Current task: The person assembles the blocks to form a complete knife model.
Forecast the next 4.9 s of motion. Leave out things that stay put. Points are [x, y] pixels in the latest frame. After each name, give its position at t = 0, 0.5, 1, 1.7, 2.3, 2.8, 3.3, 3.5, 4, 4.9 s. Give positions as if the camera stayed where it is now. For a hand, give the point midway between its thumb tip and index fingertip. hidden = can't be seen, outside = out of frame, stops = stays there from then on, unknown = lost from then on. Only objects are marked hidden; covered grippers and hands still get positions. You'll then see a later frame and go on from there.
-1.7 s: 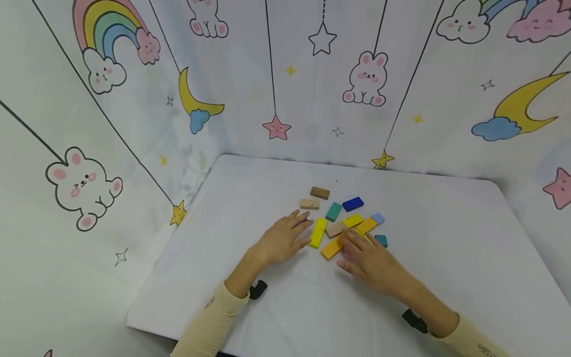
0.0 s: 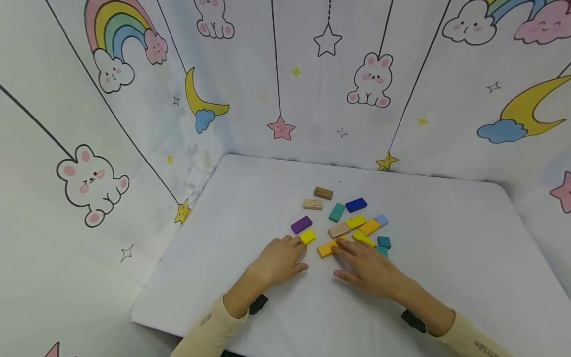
long yellow block: [303, 240] [292, 242] [284, 242] [279, 241] [275, 238] [269, 234] [262, 231] [259, 229] [254, 227] [250, 215]
long orange block: [332, 246] [327, 245] [320, 243] [310, 241] [305, 240] [299, 238] [290, 236] [287, 234] [281, 232] [276, 219]
left hand: [308, 258] [298, 258] [294, 258] [288, 257] [283, 255] [276, 251] [273, 247] [272, 246] [266, 243] [263, 229]
right hand: [335, 263] [330, 261] [322, 260] [311, 259] [304, 257] [295, 255] [286, 253] [283, 251] [277, 247] [272, 234]

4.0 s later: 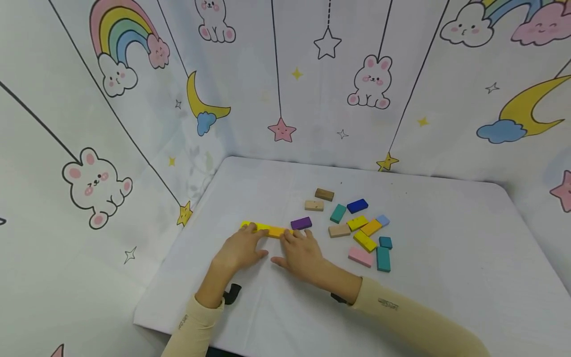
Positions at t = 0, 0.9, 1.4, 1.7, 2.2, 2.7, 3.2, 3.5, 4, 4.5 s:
long yellow block: [256, 228] [252, 216] [255, 211] [257, 208] [259, 205] stops
long orange block: [283, 233] [278, 220] [281, 214] [283, 211] [285, 209] stops
purple block: [302, 223] [300, 216] [301, 212] [302, 210] [304, 208] [306, 207] [307, 205] [304, 211] [306, 211] [309, 210]
left hand: [268, 244] [265, 231] [268, 224] [270, 221] [273, 219] [275, 216] [278, 216] [279, 216] [284, 215] [284, 216]
right hand: [278, 249] [274, 235] [276, 228] [279, 225] unknown

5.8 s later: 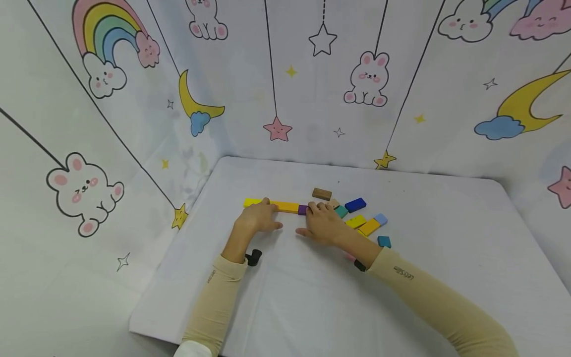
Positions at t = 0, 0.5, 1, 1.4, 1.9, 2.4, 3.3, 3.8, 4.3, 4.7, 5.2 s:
right hand: [304, 222] [303, 220] [305, 217] [317, 215] [325, 216] [329, 219] [324, 223] stops

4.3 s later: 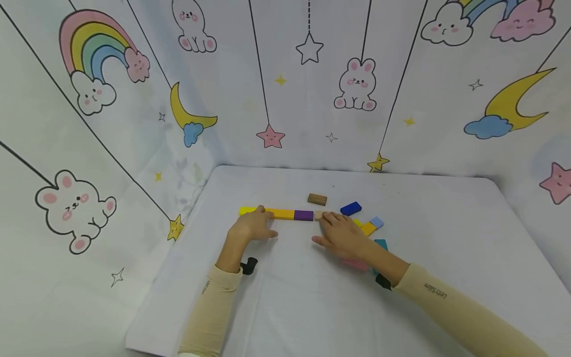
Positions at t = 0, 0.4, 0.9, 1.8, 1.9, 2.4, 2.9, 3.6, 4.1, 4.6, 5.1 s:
dark blue block: [351, 208] [351, 208] [351, 208] [351, 208] [351, 208] [351, 208] [350, 210] [347, 211] [344, 214] stops
right hand: [318, 230] [318, 229] [318, 229] [321, 229] [321, 229] [333, 222] [352, 216] [348, 223] [345, 225] [344, 228] [343, 229]

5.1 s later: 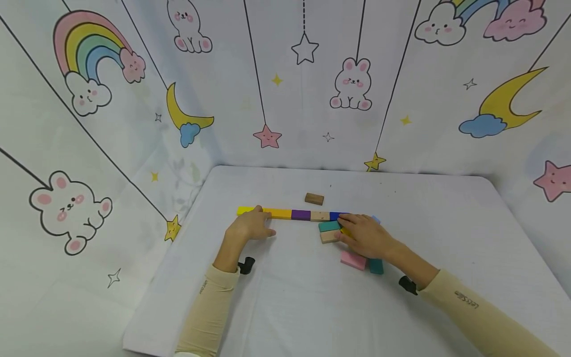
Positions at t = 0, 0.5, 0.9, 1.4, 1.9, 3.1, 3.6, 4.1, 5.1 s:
teal green block: [329, 226] [329, 226] [329, 226] [329, 226] [329, 226] [318, 230] [311, 230] [307, 229] [297, 227]
right hand: [339, 229] [340, 229] [339, 230] [339, 229] [337, 231] [320, 245] [314, 246] [309, 246] [299, 244]

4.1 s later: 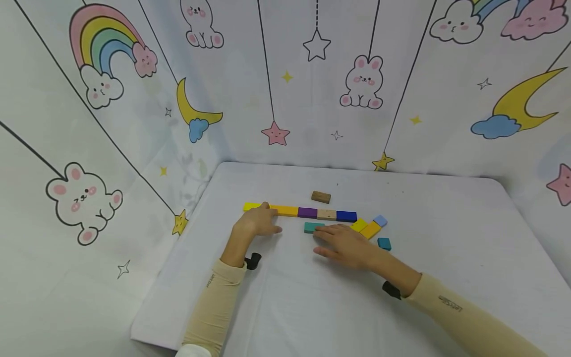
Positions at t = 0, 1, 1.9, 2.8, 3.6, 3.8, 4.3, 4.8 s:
teal green block: [314, 227] [304, 225] [299, 223] [294, 222] stops
right hand: [316, 244] [306, 242] [299, 241] [295, 240] stops

